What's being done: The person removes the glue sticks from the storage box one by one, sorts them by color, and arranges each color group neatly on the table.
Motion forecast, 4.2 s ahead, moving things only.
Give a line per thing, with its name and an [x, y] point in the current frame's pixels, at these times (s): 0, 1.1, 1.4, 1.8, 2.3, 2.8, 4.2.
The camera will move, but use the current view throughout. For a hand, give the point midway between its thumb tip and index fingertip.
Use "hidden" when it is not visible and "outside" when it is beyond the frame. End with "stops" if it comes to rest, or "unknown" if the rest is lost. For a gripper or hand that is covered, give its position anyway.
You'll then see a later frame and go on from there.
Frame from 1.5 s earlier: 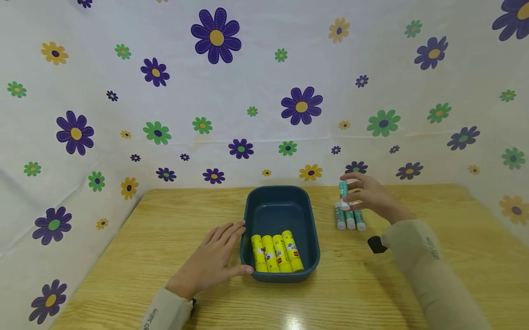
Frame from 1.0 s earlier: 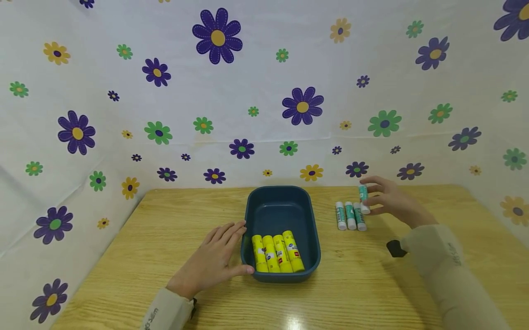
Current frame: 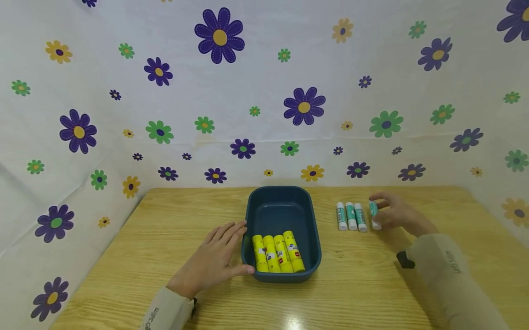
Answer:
right hand: [369, 208] [367, 213] [370, 206] [359, 187] [329, 186] [306, 195] [282, 231]

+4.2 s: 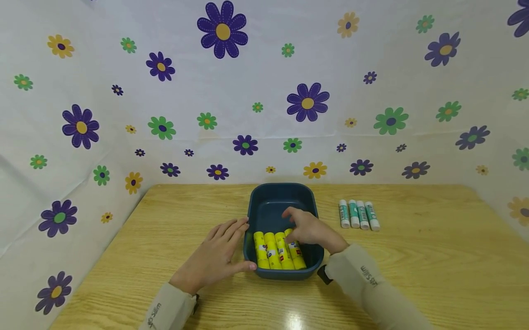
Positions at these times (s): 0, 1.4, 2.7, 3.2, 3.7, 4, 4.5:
yellow glue stick: [295, 249] [294, 235] [333, 220] [346, 229] [356, 245] [356, 253] [360, 253]
right hand: [285, 228] [289, 219] [326, 203] [339, 210] [348, 228] [349, 234] [351, 234]

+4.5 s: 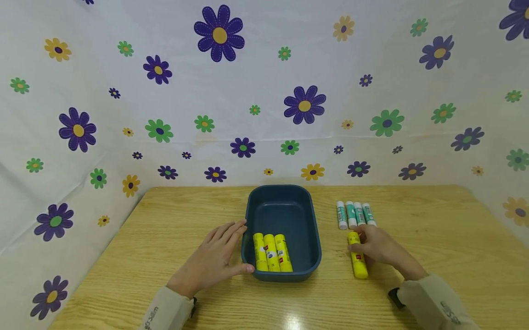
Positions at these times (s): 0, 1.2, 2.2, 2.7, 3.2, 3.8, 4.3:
right hand: [349, 236] [331, 205] [284, 219] [280, 230] [276, 239] [275, 246] [279, 233]

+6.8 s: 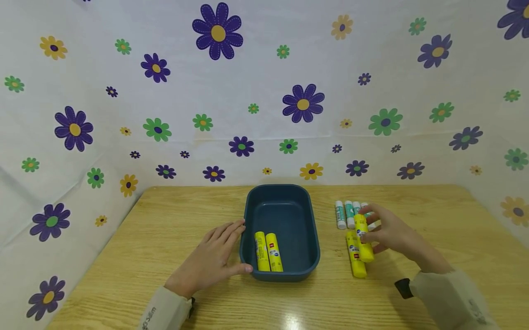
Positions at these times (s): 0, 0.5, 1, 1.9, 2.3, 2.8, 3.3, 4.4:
yellow glue stick: [364, 238] [370, 242] [370, 252] stops
right hand: [357, 223] [364, 233] [361, 239] [358, 207] [323, 199] [292, 215] [274, 238] [272, 241]

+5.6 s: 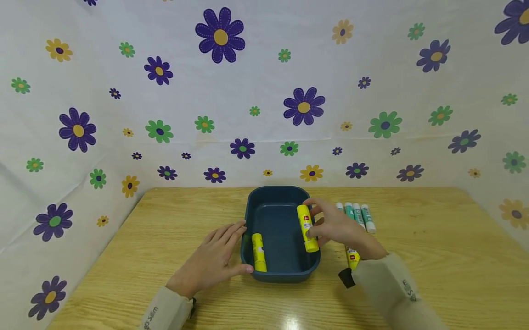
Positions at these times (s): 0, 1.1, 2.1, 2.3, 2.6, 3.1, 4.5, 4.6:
yellow glue stick: [308, 228] [356, 234] [385, 251] [383, 254] stops
right hand: [304, 218] [351, 221] [378, 238] [375, 242] [373, 243] [377, 221] [279, 226] [277, 228]

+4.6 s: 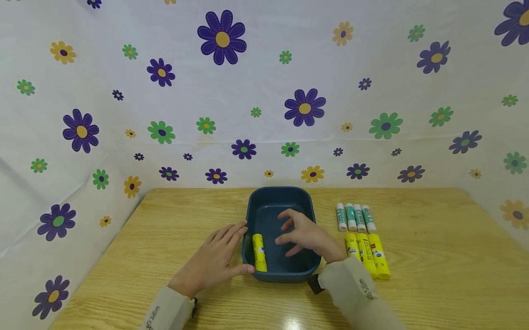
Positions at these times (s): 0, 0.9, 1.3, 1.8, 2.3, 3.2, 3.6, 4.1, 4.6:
yellow glue stick: [260, 253] [258, 252] [260, 253] [274, 243] [295, 230] [326, 226] [341, 227] [366, 232] [385, 239]
right hand: [278, 228] [258, 245] [258, 247] [272, 233] [293, 220] [323, 215] [337, 216] [362, 219] [381, 225]

